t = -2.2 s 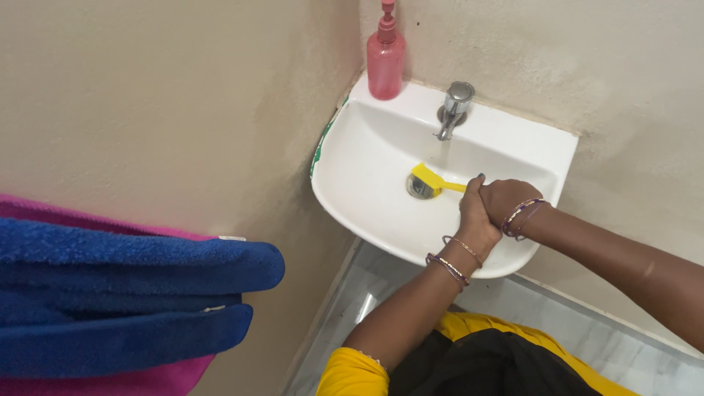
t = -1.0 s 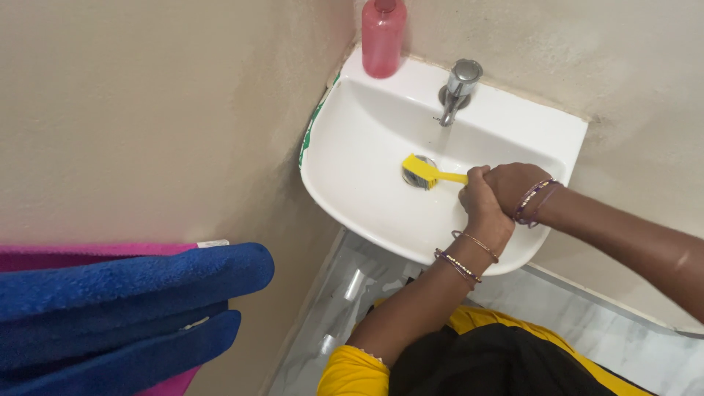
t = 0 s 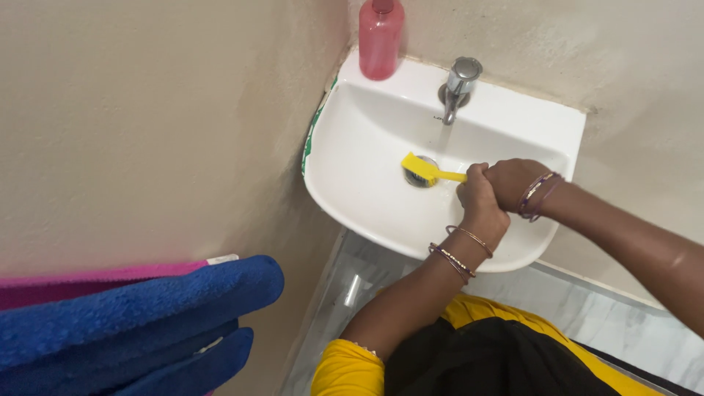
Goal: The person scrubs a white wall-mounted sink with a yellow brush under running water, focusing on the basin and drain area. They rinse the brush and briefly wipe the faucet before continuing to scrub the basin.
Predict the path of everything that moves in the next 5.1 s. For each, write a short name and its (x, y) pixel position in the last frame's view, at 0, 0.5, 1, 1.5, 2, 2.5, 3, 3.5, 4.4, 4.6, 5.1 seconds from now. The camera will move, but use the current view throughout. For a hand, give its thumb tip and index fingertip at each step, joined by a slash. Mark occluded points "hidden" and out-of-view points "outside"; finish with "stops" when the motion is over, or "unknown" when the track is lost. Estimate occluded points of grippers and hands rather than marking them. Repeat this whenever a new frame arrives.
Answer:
yellow scrub brush: (458, 177) (464, 179) (455, 179) (461, 182) (489, 186) (509, 186) (526, 194) (537, 200) (552, 221) (548, 245) (549, 276)
left hand: (482, 163)/(486, 167) (489, 169)/(492, 175) (480, 167)/(481, 175) (484, 170)/(488, 176) (515, 177)/(519, 183) (533, 173)/(541, 176) (551, 184)/(556, 189) (565, 192)/(563, 196) (581, 205)/(585, 205) (579, 234)/(571, 234) (580, 271)/(572, 266)
right hand: (493, 197)/(500, 194) (498, 203)/(503, 198) (490, 203)/(496, 198) (495, 201)/(504, 200) (528, 215)/(532, 212) (555, 213)/(556, 209) (576, 226)/(576, 220) (592, 231)/(594, 227) (609, 241)/(609, 237) (613, 273)/(616, 270) (605, 315)/(607, 308)

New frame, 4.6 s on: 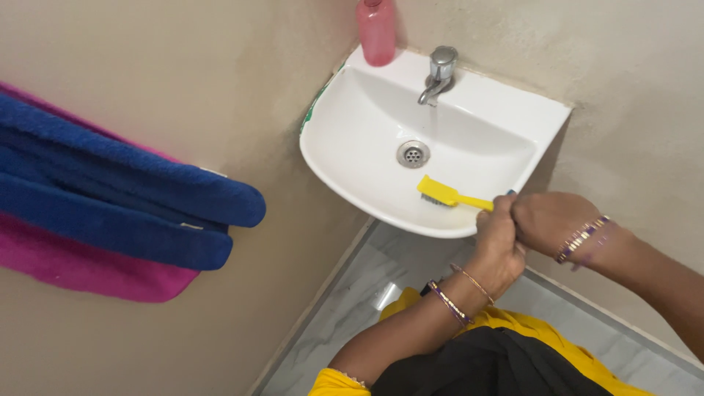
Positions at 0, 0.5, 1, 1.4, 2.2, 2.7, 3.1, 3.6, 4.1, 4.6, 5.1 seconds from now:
yellow scrub brush: (480, 204) (474, 229) (494, 220) (460, 223) (500, 206) (529, 157) (486, 142) (462, 172) (403, 177) (391, 179) (379, 171)
left hand: (509, 195)/(509, 199) (503, 228)/(503, 227) (526, 218)/(535, 224) (490, 218)/(487, 222) (536, 197)/(546, 204) (564, 156)/(562, 157) (511, 139)/(517, 143) (493, 162)/(502, 165) (425, 170)/(432, 177) (416, 170)/(421, 175) (405, 163)/(413, 166)
right hand: (526, 226)/(535, 228) (512, 263)/(521, 261) (538, 256)/(551, 259) (492, 256)/(503, 246) (543, 236)/(554, 235) (573, 192)/(577, 186) (523, 172)/(527, 162) (492, 187)/(504, 196) (422, 195)/(431, 198) (410, 195)/(418, 194) (400, 186)/(408, 187)

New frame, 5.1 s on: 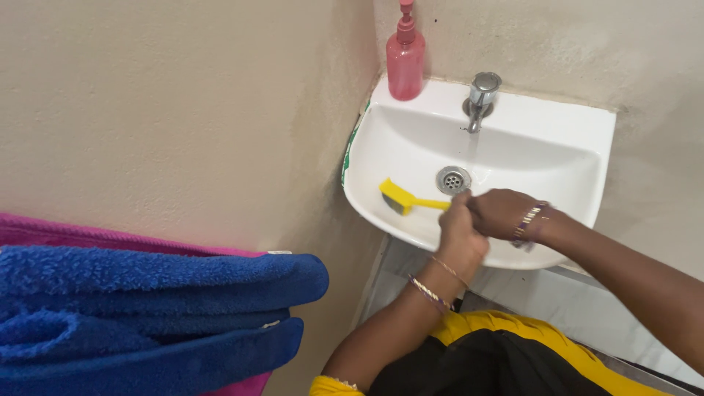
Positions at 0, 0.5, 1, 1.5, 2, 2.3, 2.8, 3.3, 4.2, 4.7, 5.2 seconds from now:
yellow scrub brush: (440, 205) (431, 196) (433, 152) (465, 211) (450, 180) (468, 201) (478, 167) (522, 182) (521, 224) (538, 211) (604, 190)
left hand: (466, 191)/(473, 193) (454, 183)/(464, 184) (452, 148)/(457, 152) (488, 203)/(499, 206) (471, 174)/(478, 178) (490, 195)/(498, 200) (499, 160)/(509, 165) (544, 173)/(553, 176) (551, 204)/(558, 207) (558, 195)/(565, 196) (631, 176)/(635, 180)
right hand: (476, 221)/(481, 219) (467, 213)/(471, 207) (461, 180)/(461, 172) (498, 235)/(505, 236) (478, 203)/(484, 205) (499, 223)/(507, 226) (521, 199)/(513, 182) (582, 217)/(568, 199) (577, 232)/(593, 234) (597, 223)/(605, 221) (677, 212)/(689, 217)

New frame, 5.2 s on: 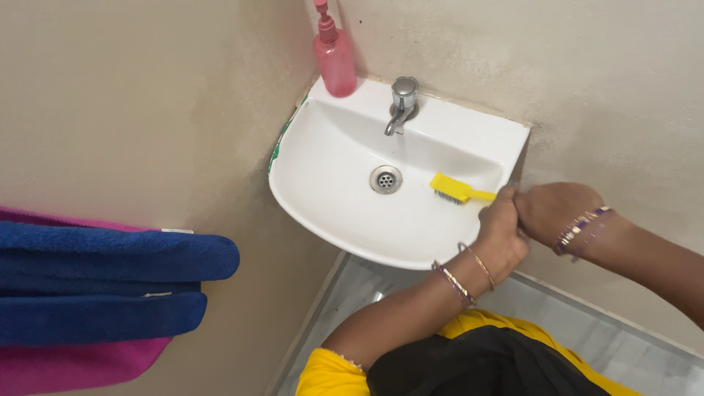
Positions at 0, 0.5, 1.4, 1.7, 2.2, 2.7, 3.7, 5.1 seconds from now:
yellow scrub brush: (486, 196) (522, 173) (503, 161) (479, 182) (443, 220) (416, 229) (372, 230) (342, 163)
left hand: (514, 184)/(521, 189) (555, 160)/(555, 168) (529, 145)/(530, 151) (503, 161)/(507, 167) (466, 212)/(472, 214) (431, 228)/(436, 232) (389, 227)/(396, 232) (353, 174)/(363, 172)
right hand: (532, 218)/(546, 224) (580, 198)/(573, 186) (551, 179)/(549, 174) (539, 206)/(532, 194) (474, 242)/(485, 243) (429, 246)/(445, 252) (380, 241)/(400, 255) (345, 184)/(354, 176)

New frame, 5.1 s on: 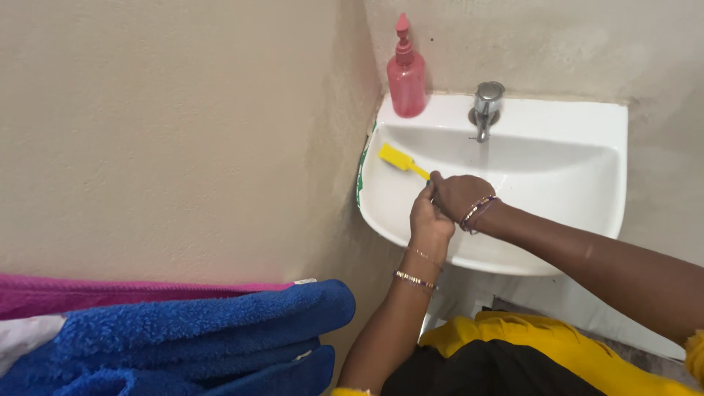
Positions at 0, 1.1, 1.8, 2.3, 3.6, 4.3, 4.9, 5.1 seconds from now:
yellow scrub brush: (424, 174) (470, 193) (515, 200) (517, 200) (525, 203) (525, 203) hidden hidden
chrome faucet knob: (489, 92) (489, 92) (489, 92) (472, 96) (476, 91) stops
left hand: (429, 183)/(439, 178) (481, 194)/(488, 195) (508, 197)/(511, 199) (510, 201)/(512, 202) (448, 158)/(454, 157) (447, 166)/(458, 162) (449, 160)/(456, 157) (447, 161)/(456, 154)
right hand: (437, 196)/(440, 185) (489, 215)/(492, 204) (500, 142)/(508, 133) (457, 106)/(475, 85) (465, 115)/(462, 99) (464, 147)/(462, 151) (461, 156)/(454, 157) (463, 156)/(453, 157)

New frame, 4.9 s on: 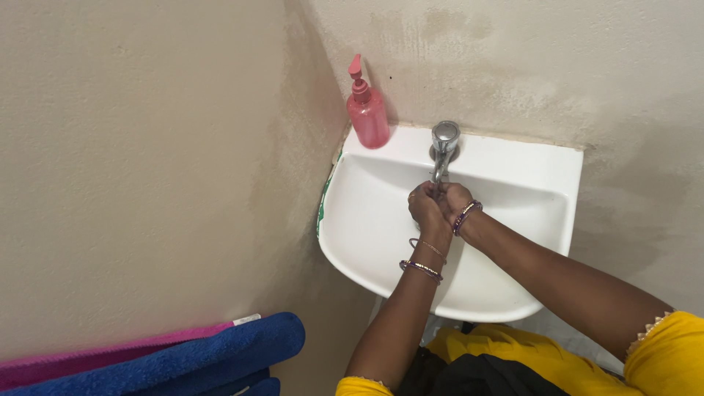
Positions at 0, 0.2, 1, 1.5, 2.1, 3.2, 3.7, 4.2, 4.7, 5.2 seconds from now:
left hand: (422, 188)/(429, 185) (420, 190)/(429, 183) (394, 185)/(400, 180) (398, 194)/(403, 189) (423, 194)/(427, 187) (408, 193)/(415, 188) (425, 187)/(435, 180) (404, 185)/(411, 179) (389, 225)/(386, 216) (418, 191)/(425, 186)
right hand: (437, 183)/(429, 184) (438, 183)/(428, 184) (408, 178)/(399, 180) (418, 178)/(406, 184) (442, 186)/(435, 187) (433, 179)/(422, 184) (444, 180)/(436, 180) (420, 178)/(412, 182) (380, 210)/(374, 220) (434, 178)/(431, 180)

